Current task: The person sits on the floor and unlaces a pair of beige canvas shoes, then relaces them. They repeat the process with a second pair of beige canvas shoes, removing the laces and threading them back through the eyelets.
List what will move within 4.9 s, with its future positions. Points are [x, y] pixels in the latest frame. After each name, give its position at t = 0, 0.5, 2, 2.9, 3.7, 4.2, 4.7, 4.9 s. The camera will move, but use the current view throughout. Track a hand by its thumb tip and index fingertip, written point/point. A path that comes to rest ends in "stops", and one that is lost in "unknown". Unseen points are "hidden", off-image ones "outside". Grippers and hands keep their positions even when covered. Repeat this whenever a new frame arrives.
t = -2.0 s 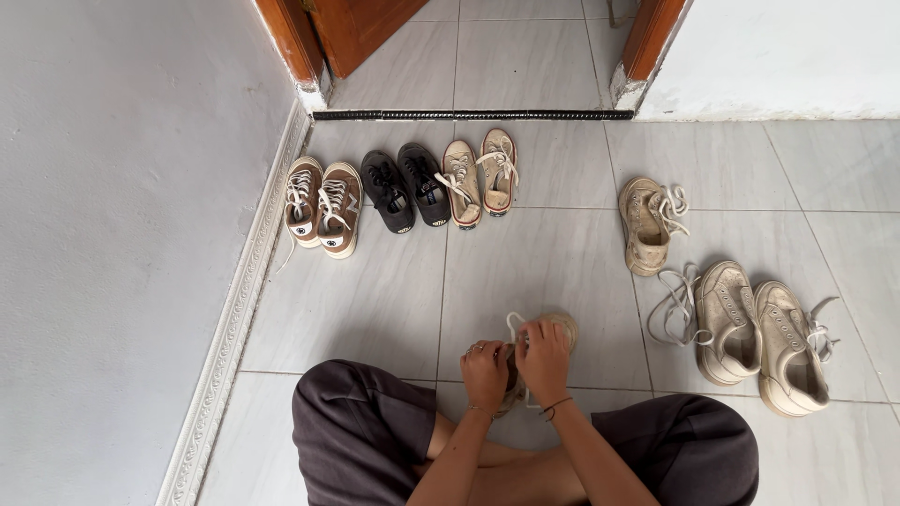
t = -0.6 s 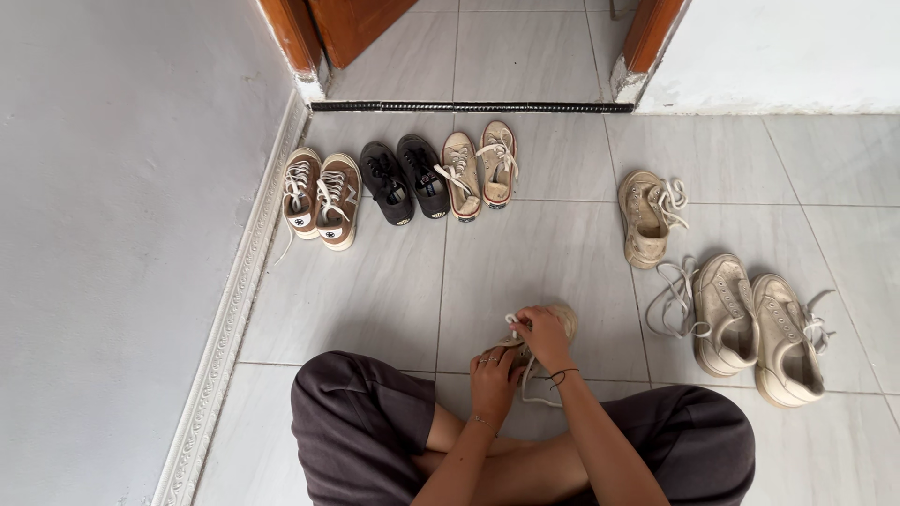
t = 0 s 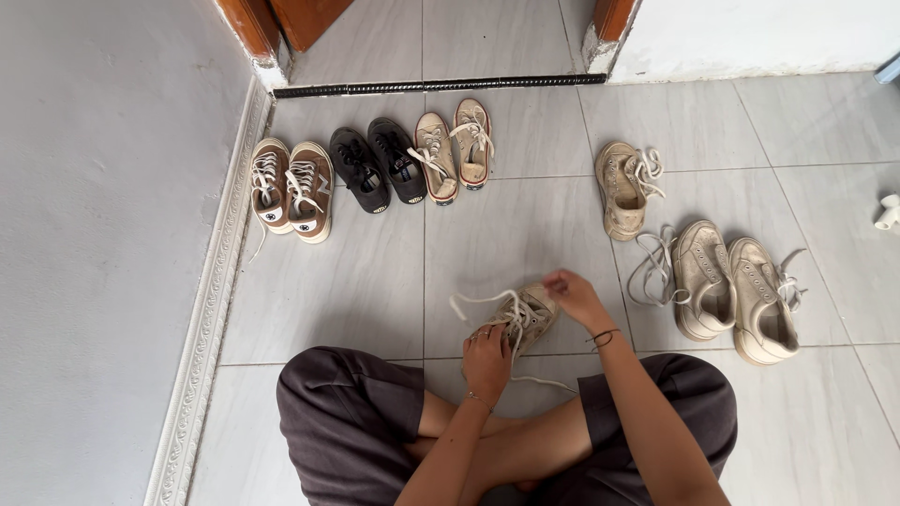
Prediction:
right hand: [541, 291]/[542, 282] [520, 333]/[526, 329] [531, 313]/[535, 311] [529, 323]/[534, 331] [533, 309]/[535, 319] [584, 253]/[589, 254] [502, 307]/[506, 305] [508, 304]/[514, 295]

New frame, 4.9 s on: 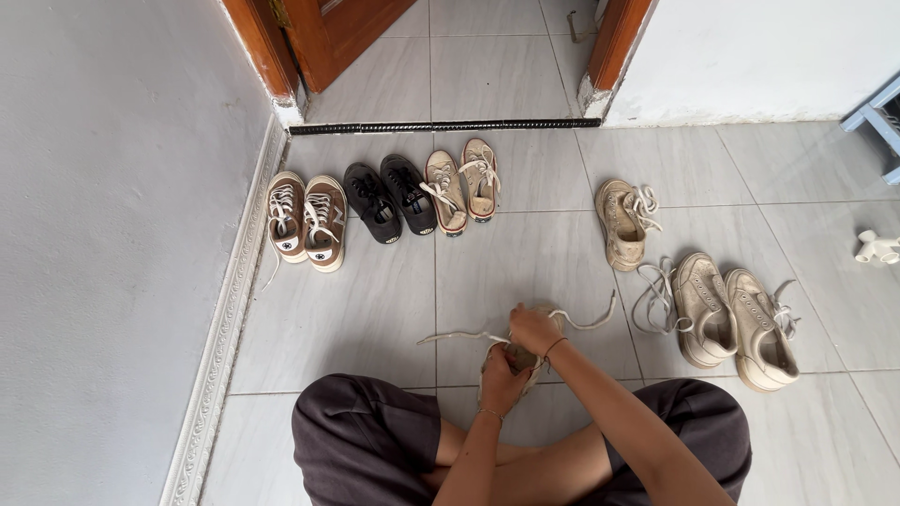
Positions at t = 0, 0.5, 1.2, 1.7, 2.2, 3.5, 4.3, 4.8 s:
white shoelace: [522, 336] [519, 333] [519, 329] [535, 322] [533, 340] [527, 343] [536, 339] [531, 332]
right hand: [517, 332]/[523, 323] [511, 329]/[505, 322] [507, 325]/[502, 324] [561, 274]/[558, 271] [526, 323]/[511, 320] [539, 345]/[545, 354] [545, 321]/[557, 326] [552, 359]/[552, 352]

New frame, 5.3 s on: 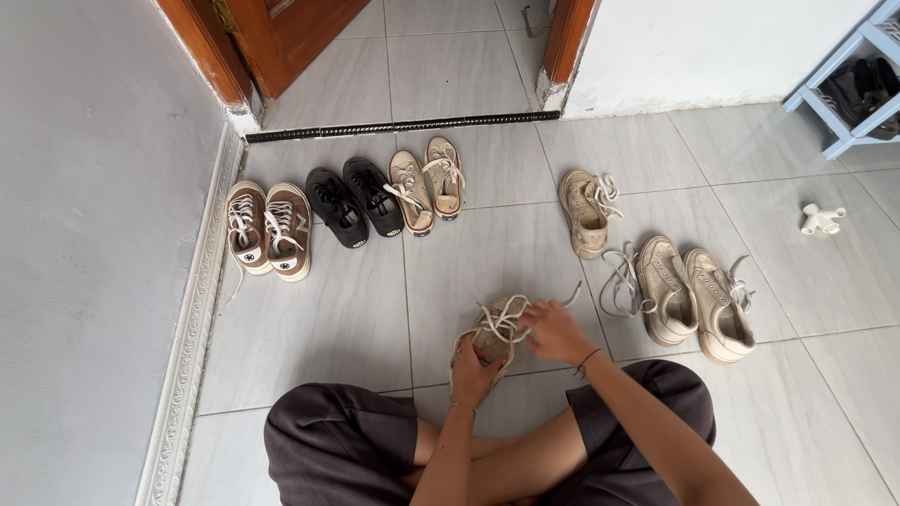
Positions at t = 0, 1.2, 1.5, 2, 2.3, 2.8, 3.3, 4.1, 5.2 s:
beige canvas shoe: [491, 344] [487, 342] [488, 342] [490, 341] [490, 344] [485, 348] [485, 345] [462, 340] [470, 344]
left hand: [504, 362]/[474, 332] [502, 361]/[472, 331] [503, 360]/[472, 331] [501, 360]/[472, 331] [504, 341]/[479, 334] [493, 341]/[487, 348] [499, 343]/[494, 342] [474, 334]/[469, 333] [487, 357]/[487, 352]
right hand: [530, 338]/[524, 327] [516, 341]/[516, 345] [519, 339]/[518, 339] [512, 338]/[514, 337] [513, 342]/[514, 339] [506, 341]/[509, 338] [511, 333]/[510, 332] [540, 330]/[539, 330] [479, 310]/[482, 308]

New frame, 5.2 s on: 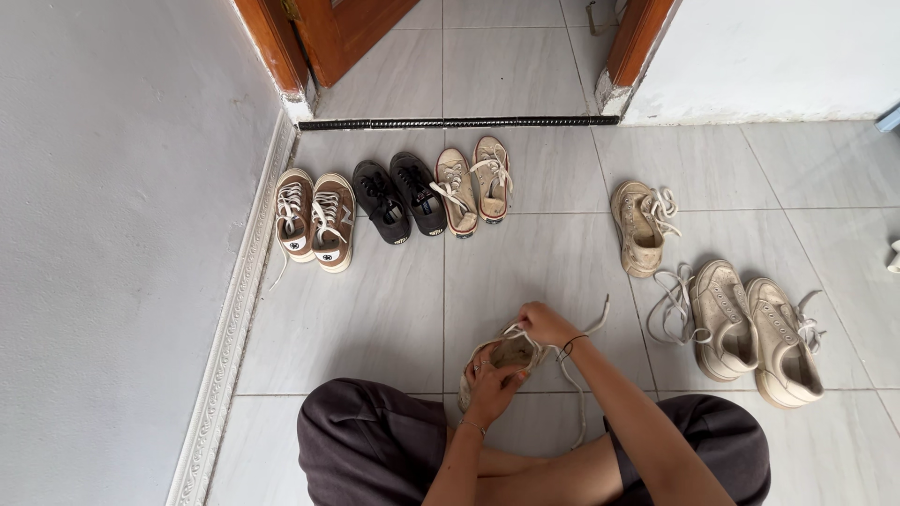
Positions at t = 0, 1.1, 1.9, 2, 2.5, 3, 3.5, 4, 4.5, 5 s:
beige canvas shoe: [506, 361] [506, 363] [507, 363] [506, 361] [503, 366] [504, 372] [507, 378] [520, 381] stops
white shoelace: [541, 346] [534, 341] [535, 338] [534, 335] [529, 336] [530, 341] [534, 340] [563, 360] [558, 353] [533, 362]
left hand: [524, 377]/[524, 372] [524, 378]/[524, 371] [525, 378]/[525, 373] [524, 378]/[524, 372] [523, 378]/[524, 370] [504, 348]/[501, 337] [502, 360]/[518, 353] [521, 368]/[523, 359] [540, 387]/[527, 380] [536, 389]/[524, 362]
right hand: [518, 325]/[521, 324] [508, 319]/[496, 307] [514, 322]/[505, 315] [509, 336]/[509, 336] [508, 328]/[506, 328] [514, 337]/[511, 336] [521, 337]/[517, 334] [554, 328]/[550, 319] [573, 296]/[569, 289] [556, 363]/[559, 356]

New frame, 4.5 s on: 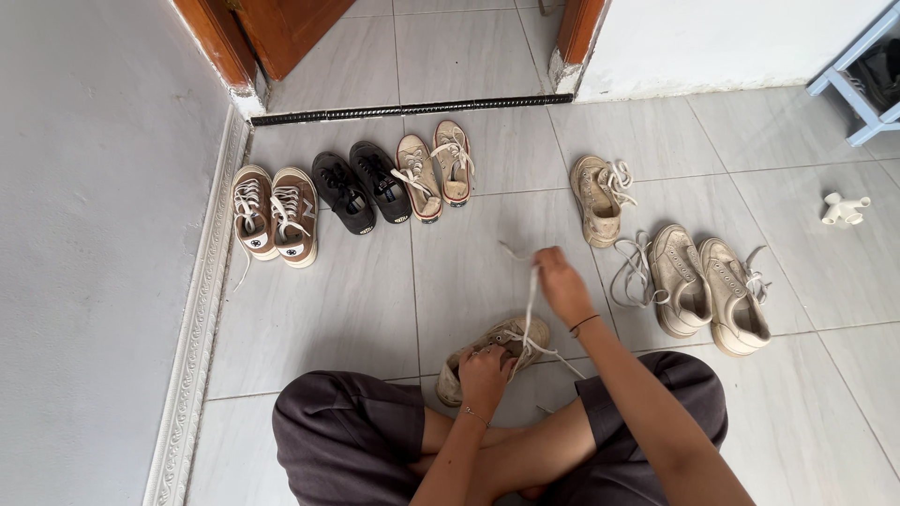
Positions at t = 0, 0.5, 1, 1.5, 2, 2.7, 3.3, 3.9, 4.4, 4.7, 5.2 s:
white shoelace: [529, 323] [506, 335] [496, 342] [507, 343] [509, 331] [535, 308] [515, 330] [514, 320] [523, 316] stops
left hand: [514, 358]/[501, 353] [511, 360]/[497, 336] [511, 359]/[477, 319] [509, 360]/[483, 327] [511, 361]/[481, 326] [508, 357]/[476, 324] [508, 358]/[473, 327] [499, 357]/[468, 326] [509, 351]/[501, 343] [521, 350]/[511, 339] [516, 346]/[513, 339]
right hand: [540, 267]/[536, 260] [529, 334]/[532, 328] [523, 345]/[513, 346] [529, 328]/[533, 335] [530, 291]/[530, 289] [574, 251]/[577, 250] [534, 324]/[539, 330] [545, 299]/[551, 273] [526, 347]/[526, 342] stops

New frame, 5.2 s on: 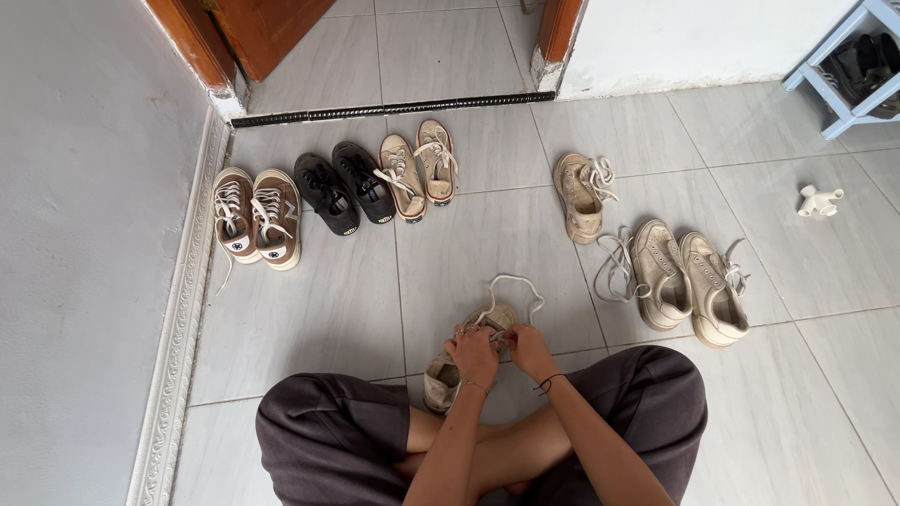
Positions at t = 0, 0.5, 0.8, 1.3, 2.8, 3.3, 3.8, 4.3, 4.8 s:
beige canvas shoe: [470, 358] [470, 360] [470, 358] [470, 357] [451, 351] [473, 358] [473, 364] stops
white shoelace: [503, 312] [503, 314] [504, 314] [505, 313] [487, 263] [518, 243] [506, 272] stops
left hand: [496, 343]/[493, 337] [492, 339]/[490, 340] [493, 340]/[490, 341] [486, 337]/[483, 339] [454, 333]/[443, 328] [475, 342]/[464, 338] [477, 349]/[473, 335] [476, 342]/[474, 338] [471, 344]/[477, 335]
right hand: [509, 340]/[508, 337] [504, 338]/[505, 335] [504, 341]/[506, 337] [505, 332]/[510, 330] [505, 196]/[502, 199] [536, 149]/[533, 141] [485, 334]/[482, 330] [484, 332]/[483, 331] [488, 325]/[488, 323]

